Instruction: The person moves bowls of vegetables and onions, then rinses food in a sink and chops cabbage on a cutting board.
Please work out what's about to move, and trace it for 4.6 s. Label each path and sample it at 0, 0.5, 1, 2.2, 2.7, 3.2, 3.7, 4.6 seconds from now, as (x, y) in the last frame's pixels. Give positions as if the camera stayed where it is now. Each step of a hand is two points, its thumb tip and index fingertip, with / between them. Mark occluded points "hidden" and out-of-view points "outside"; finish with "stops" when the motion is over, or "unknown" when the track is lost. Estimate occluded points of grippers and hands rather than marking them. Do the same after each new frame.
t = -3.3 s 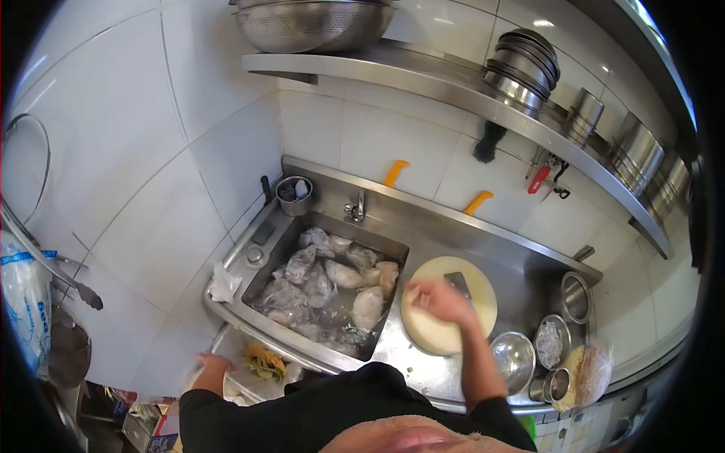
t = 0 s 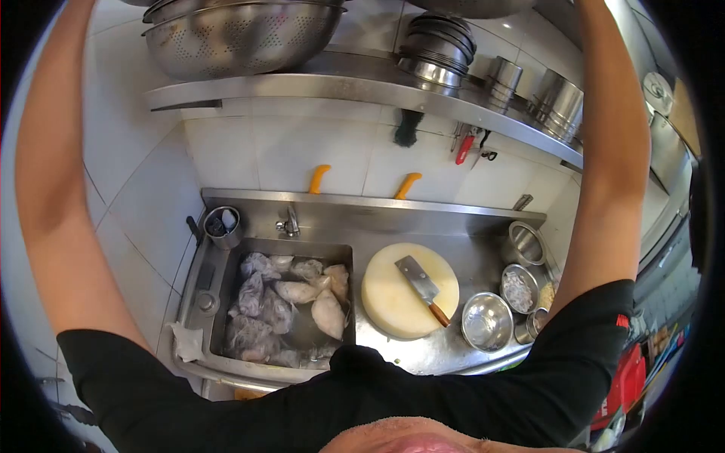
large steel basin: hidden hidden (278, 298) (365, 257) stops
cleaver with wooden handle: (421, 285) (421, 285) (421, 285) (452, 280) (456, 284) (388, 316) (311, 320) (429, 319)
round cutting board: (410, 290) (410, 290) (410, 290) (441, 285) stops
curved steel faucet: (291, 219) (291, 219) (291, 219) (291, 219) (286, 230) (288, 229) (310, 209) (316, 203)

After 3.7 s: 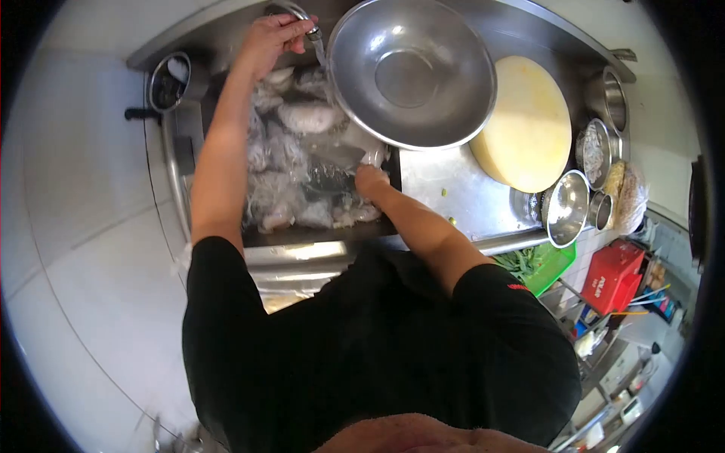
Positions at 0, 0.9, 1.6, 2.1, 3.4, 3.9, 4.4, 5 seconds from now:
cleaver with wooden handle: (338, 156) (503, 208) (532, 150) stops
left hand: (310, 21)/(315, 24) (253, 200)/(241, 169) unknown
right hand: (361, 181)/(363, 176) (520, 286)/(517, 277) (543, 201)/(550, 186) unknown

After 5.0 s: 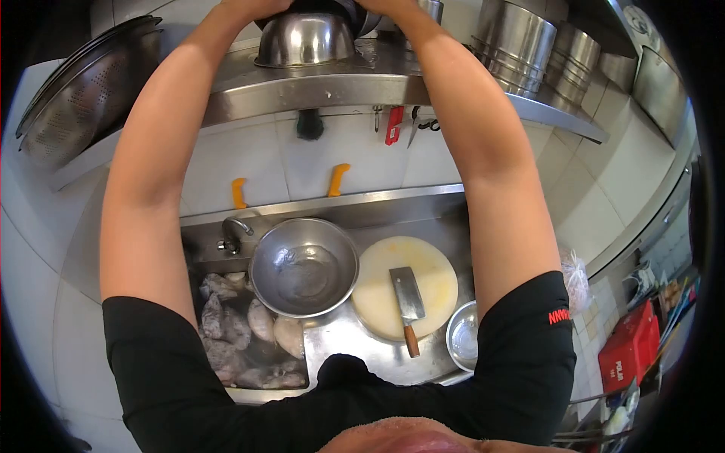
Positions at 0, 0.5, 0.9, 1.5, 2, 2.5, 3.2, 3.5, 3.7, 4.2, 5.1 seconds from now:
stack of small steel bowls: (317, 8) (367, 129) (417, 292) (445, 431) outside hidden hidden hidden hidden hidden hidden

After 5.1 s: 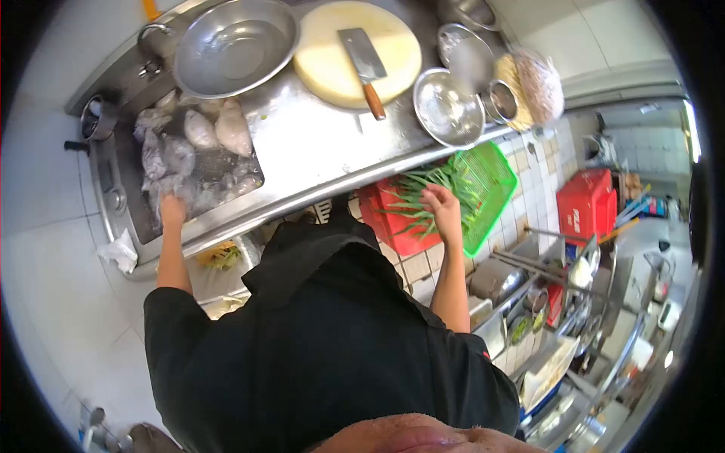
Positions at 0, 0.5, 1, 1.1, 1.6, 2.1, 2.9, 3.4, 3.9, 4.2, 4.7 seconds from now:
cleaver with wooden handle: (364, 63) (367, 56) (421, 74) (408, 71) (381, 57) stops
left hand: (183, 195)/(179, 195) (342, 105)/(339, 93) (368, 65)/(348, 45) (343, 69)/(319, 51) (264, 176)/(261, 152) (306, 177)/(305, 164) (374, 271)/(370, 268) (377, 328)/(379, 325) (379, 344)/(380, 333) (383, 345)/(379, 332) (377, 351)/(382, 338)
right hand: (425, 193)/(426, 185) (376, 96)/(385, 81) (418, 120)/(425, 106) (409, 118)/(417, 104) (384, 113)/(390, 101) (403, 285)/(398, 288) (368, 362)/(365, 366) (377, 346)/(379, 356) (376, 344)/(378, 354) (373, 343)/(378, 351) (368, 339)/(370, 348)

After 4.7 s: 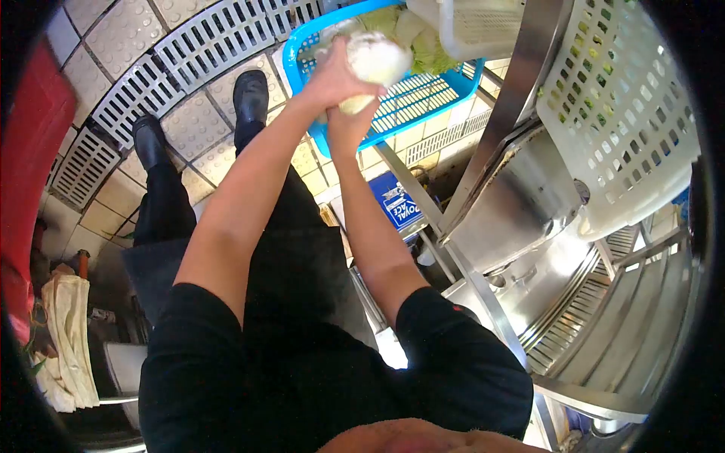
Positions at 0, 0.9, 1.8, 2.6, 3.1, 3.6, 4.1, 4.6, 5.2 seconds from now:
large napa cabbage: (369, 68) (171, 132) outside (177, 451) outside outside outside (205, 452) (215, 441)
slim napa cabbage: (334, 36) (345, 52) hidden hidden hidden hidden hidden hidden hidden
left hand: (380, 92)/(350, 41) (129, 135)/(170, 114) outside outside/(181, 448) outside outside outside outside/(222, 449) (234, 447)/(224, 432)
right hand: (326, 101)/(367, 90) (328, 68)/(365, 48) unknown

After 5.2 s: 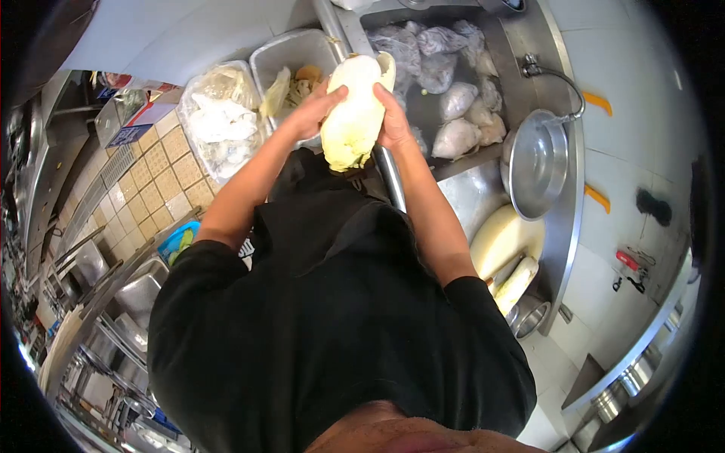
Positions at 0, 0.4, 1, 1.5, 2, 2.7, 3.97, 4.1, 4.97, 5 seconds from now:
cleaver with wooden handle: (506, 270) (506, 270) (506, 270) (506, 270) (510, 279) (506, 300) (488, 325) (488, 312) stops
large napa cabbage: (353, 111) (282, 105) (282, 86) (466, 191) (506, 252) (507, 254) (518, 241) stops
pale cabbage leaf: (386, 70) (381, 92) hidden hidden hidden hidden hidden hidden hidden hidden
left hand: (339, 82)/(340, 78) (243, 85)/(286, 71) (247, 73)/(277, 62) (481, 165)/(477, 162) (516, 249)/(517, 228) (499, 267)/(513, 269) (493, 279)/(496, 281) (486, 267)/(490, 269) (508, 257)/(535, 258) (507, 256)/(534, 256)
right hand: (378, 84)/(357, 82) (381, 85)/(347, 65) (327, 101)/(347, 74) (499, 246)/(504, 227) (488, 299)/(494, 297) (489, 322)/(484, 313) (469, 338)/(463, 334) (469, 329)/(461, 327) (459, 321)/(466, 319) (459, 322)/(466, 319)

